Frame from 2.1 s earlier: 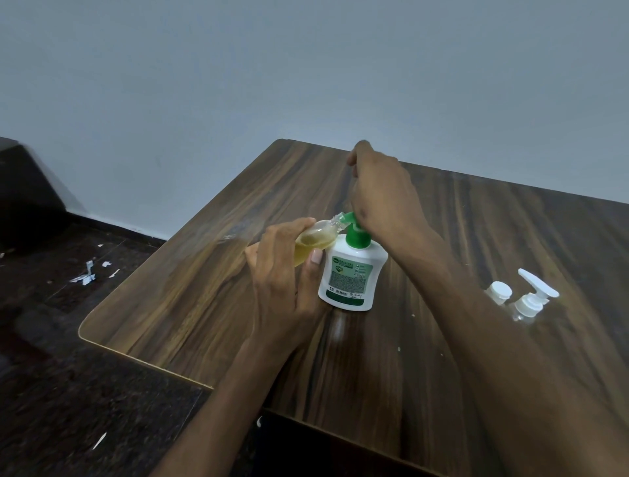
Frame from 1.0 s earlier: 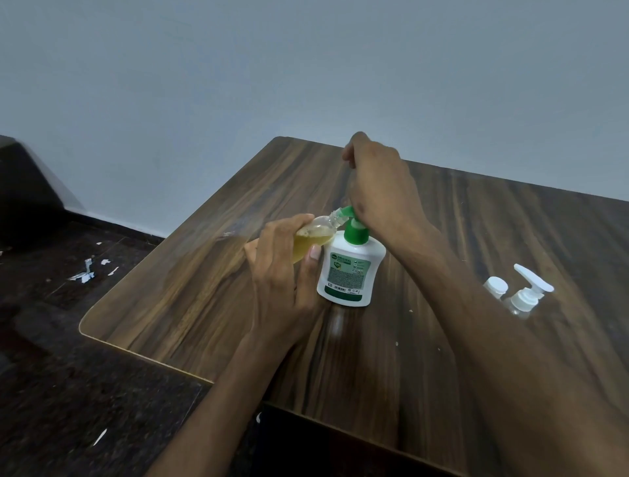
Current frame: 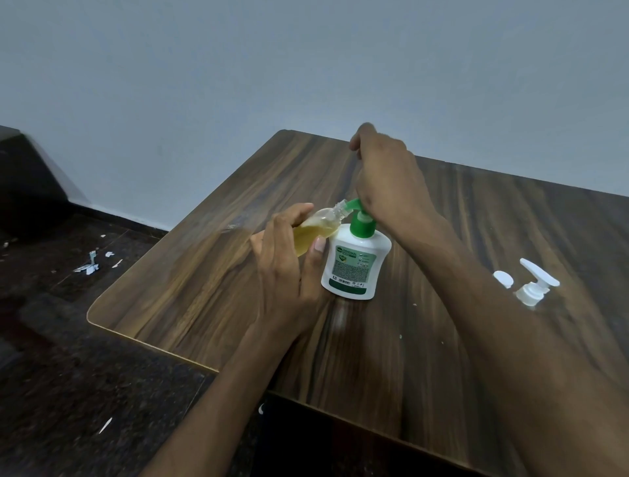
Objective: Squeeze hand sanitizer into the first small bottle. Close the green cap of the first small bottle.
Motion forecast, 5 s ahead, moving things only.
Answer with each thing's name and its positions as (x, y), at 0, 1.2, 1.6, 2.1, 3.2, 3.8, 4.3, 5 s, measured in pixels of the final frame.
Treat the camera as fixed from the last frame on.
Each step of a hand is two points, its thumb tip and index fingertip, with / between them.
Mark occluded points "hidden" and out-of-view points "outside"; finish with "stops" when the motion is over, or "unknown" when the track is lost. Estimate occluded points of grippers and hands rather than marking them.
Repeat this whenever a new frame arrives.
small bottle of yellow liquid: (317, 226) (320, 266) (483, 342) (509, 345) (508, 347) stops
green bottle cap: hidden (539, 366) (539, 366) (570, 367) (545, 334) (551, 329) (545, 334) (542, 347)
left hand: (313, 237)/(307, 212) (320, 278)/(310, 257) (483, 355)/(478, 335) (502, 358)/(503, 334) (503, 357)/(508, 333) (498, 357)/(505, 331) (504, 358)/(509, 338) (500, 360)/(510, 337)
right hand: (380, 180)/(360, 154) (511, 136)/(484, 97) (608, 377)/(609, 355) (567, 379)/(565, 354) (555, 343)/(525, 325) (513, 327)/(553, 312) (548, 345)/(535, 325) (521, 313)/(582, 344)

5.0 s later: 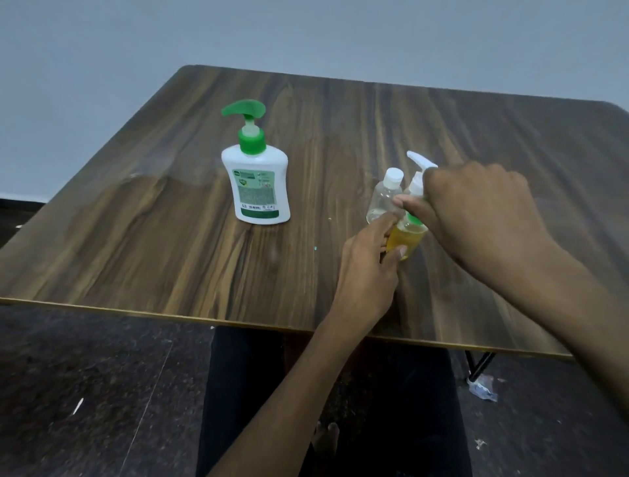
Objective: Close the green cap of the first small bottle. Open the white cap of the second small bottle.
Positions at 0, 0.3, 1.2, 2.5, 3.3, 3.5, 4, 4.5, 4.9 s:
small bottle of yellow liquid: (406, 237) (406, 236) (450, 222) hidden hidden (436, 204) stops
green bottle cap: (416, 218) (422, 211) (462, 194) (452, 190) stops
small clear round bottle: (384, 202) (384, 202) (384, 202) (372, 271) (346, 279) (344, 284) (285, 293) (194, 201) (193, 173)
white bottle cap: (393, 178) (393, 178) (393, 178) hidden (373, 244) (380, 257) (389, 220) (344, 228) (345, 226)
left hand: (398, 246)/(405, 224) (398, 245)/(403, 221) (392, 215)/(360, 177) (396, 275)/(376, 238) (364, 290)/(360, 250) (352, 298)/(358, 253) (273, 288)/(302, 277) (205, 208)/(189, 187) (208, 180)/(194, 153)
right hand: (397, 192)/(446, 208) (426, 228)/(410, 211) (451, 209)/(450, 189) (374, 213)/(414, 248) (365, 251)/(377, 250) (383, 264)/(370, 272) (374, 234)/(369, 226) (344, 226)/(353, 226) (307, 121)/(316, 135)

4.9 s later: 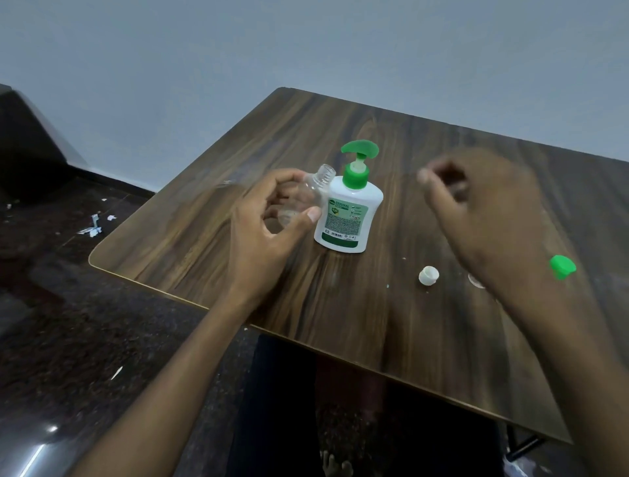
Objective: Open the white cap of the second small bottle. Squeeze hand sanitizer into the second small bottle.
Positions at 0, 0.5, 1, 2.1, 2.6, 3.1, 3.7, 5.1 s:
small clear round bottle: (300, 200) (310, 183) (310, 182) (311, 186) (313, 187) (308, 188) (314, 188) (306, 187)
left hand: (312, 208)/(304, 182) (317, 191)/(307, 162) (317, 190)/(308, 157) (319, 194)/(300, 170) (320, 194)/(303, 170) (318, 193)/(305, 172) (319, 194)/(308, 171) (314, 198)/(295, 173)
right hand: (425, 173)/(428, 186) (352, 92)/(353, 112) (356, 108)/(347, 119) (351, 120)/(342, 130) (354, 121)/(348, 129) (358, 116)/(354, 123) (361, 111)/(360, 117) (357, 117)/(357, 120)

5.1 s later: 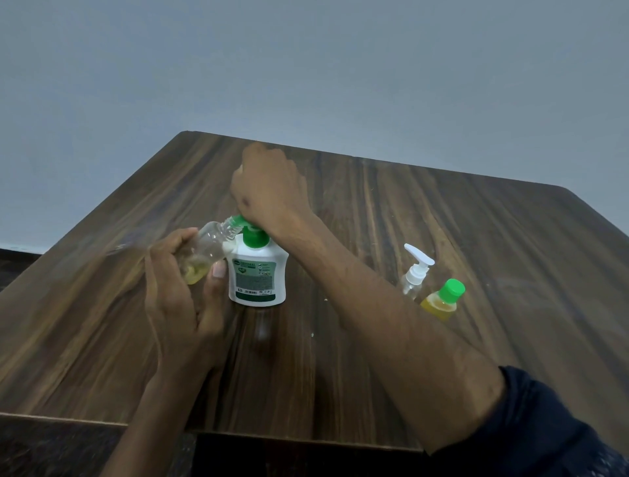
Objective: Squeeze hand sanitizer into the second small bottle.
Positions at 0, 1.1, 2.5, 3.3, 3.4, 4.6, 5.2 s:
left hand: (214, 263)/(189, 237) (213, 262)/(192, 236) (217, 262)/(205, 234) stops
right hand: (250, 171)/(250, 175) (249, 168)/(252, 172) (246, 160)/(246, 161) (247, 153)/(250, 161) (244, 149)/(249, 158) (246, 157)/(248, 166) (240, 146)/(246, 157)

